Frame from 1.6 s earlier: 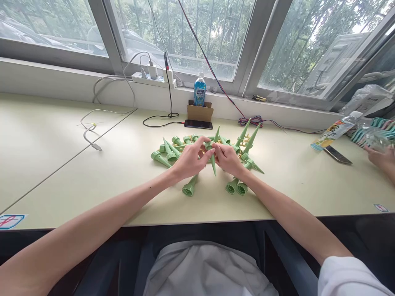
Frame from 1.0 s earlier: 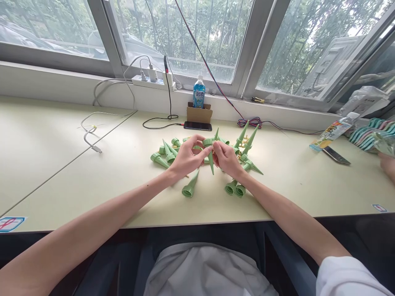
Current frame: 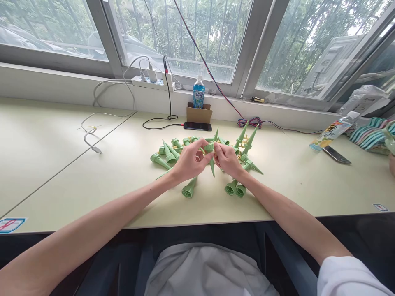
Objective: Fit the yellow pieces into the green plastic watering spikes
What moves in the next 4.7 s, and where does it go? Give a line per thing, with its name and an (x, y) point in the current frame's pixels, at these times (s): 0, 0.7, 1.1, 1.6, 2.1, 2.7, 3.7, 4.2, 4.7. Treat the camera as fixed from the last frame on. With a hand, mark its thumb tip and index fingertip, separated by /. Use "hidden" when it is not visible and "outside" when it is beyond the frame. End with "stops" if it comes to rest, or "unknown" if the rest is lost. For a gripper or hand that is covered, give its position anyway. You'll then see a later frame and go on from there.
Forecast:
left hand: (216, 156)/(209, 151) (215, 157)/(210, 157) stops
right hand: (215, 142)/(217, 157) (213, 144)/(218, 158) (212, 145)/(217, 158) (212, 145)/(217, 158) (210, 146)/(215, 160) stops

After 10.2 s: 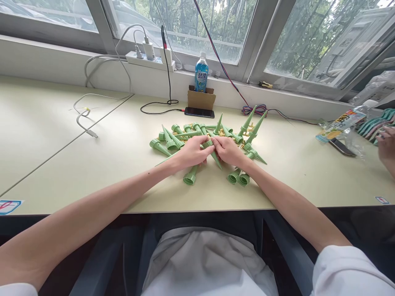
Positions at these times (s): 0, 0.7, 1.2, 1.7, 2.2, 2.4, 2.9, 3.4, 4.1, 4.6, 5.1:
green plastic watering spike: (212, 151) (213, 151) (213, 151) (213, 151) (213, 150) (213, 149) (212, 144) (213, 139) (217, 136) (215, 132) (219, 130)
left hand: (216, 148)/(213, 150) (215, 148)/(212, 151) (215, 147)/(212, 151) (216, 148)/(213, 151) (217, 146)/(211, 149) (215, 145)/(210, 149) (216, 143)/(211, 146) (211, 145)/(211, 150) (216, 126)/(213, 145) (216, 144)/(210, 145) (219, 132)/(212, 140)
right hand: (211, 138)/(218, 150) (211, 138)/(217, 150) (211, 138)/(218, 149) (211, 138)/(218, 149) (212, 134)/(218, 148) (212, 132)/(218, 146) (216, 128)/(219, 143) (215, 130)/(222, 147) (225, 127)/(225, 141) (223, 126)/(225, 145) (228, 124)/(226, 139)

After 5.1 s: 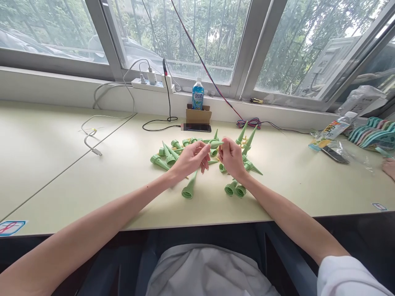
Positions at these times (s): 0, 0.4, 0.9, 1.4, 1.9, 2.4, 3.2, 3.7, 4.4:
green plastic watering spike: (215, 145) (214, 151) (211, 152) (213, 156) (211, 155) (214, 157) (210, 149) (208, 150) (205, 164)
left hand: (215, 146)/(210, 154) (214, 148)/(210, 158) (215, 155)/(206, 157) (216, 154)/(207, 154) (218, 157)/(205, 155) (216, 153)/(207, 155) (214, 148)/(217, 149) (213, 152)/(218, 148) (215, 158)/(210, 154)
right hand: (223, 139)/(223, 152) (220, 142)/(222, 155) (219, 141)/(220, 160) (217, 141)/(220, 157) (217, 142)/(218, 160) (216, 141)/(221, 157) (208, 148)/(211, 162) (208, 150)/(216, 163) (226, 134)/(226, 149)

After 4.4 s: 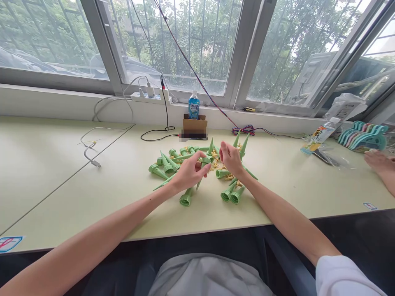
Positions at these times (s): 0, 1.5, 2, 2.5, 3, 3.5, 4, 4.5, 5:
green plastic watering spike: (202, 171) (203, 182) stops
small yellow plastic piece: hidden (210, 161) (207, 159) (202, 155) (202, 154) (204, 155) (203, 158) stops
left hand: (212, 165)/(207, 162) (209, 168)/(206, 173) (208, 163)/(205, 167) (201, 156)/(197, 164) (202, 155)/(199, 163) (203, 162)/(199, 168) (204, 169)/(202, 174) (205, 169)/(202, 177) (203, 169)/(200, 177)
right hand: (222, 142)/(222, 156) (213, 164)/(213, 167) (209, 155)/(207, 157) (205, 155)/(203, 160) (205, 156)/(203, 158) (207, 154)/(205, 156) (204, 158)/(203, 161) stops

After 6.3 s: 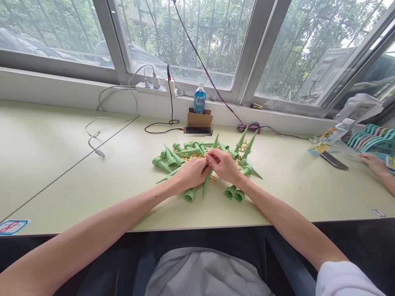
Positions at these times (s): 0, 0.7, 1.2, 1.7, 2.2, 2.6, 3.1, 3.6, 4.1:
green plastic watering spike: (207, 178) (205, 166) (205, 162) (204, 162) (203, 160) (203, 160) (203, 160) (204, 163) (204, 164)
left hand: (209, 166)/(204, 175) (205, 155)/(200, 163) (204, 151)/(201, 158) (204, 151)/(201, 158) (203, 147)/(199, 156) (202, 147)/(198, 155) (202, 147)/(198, 155) (204, 150)/(200, 158) (205, 150)/(201, 158)

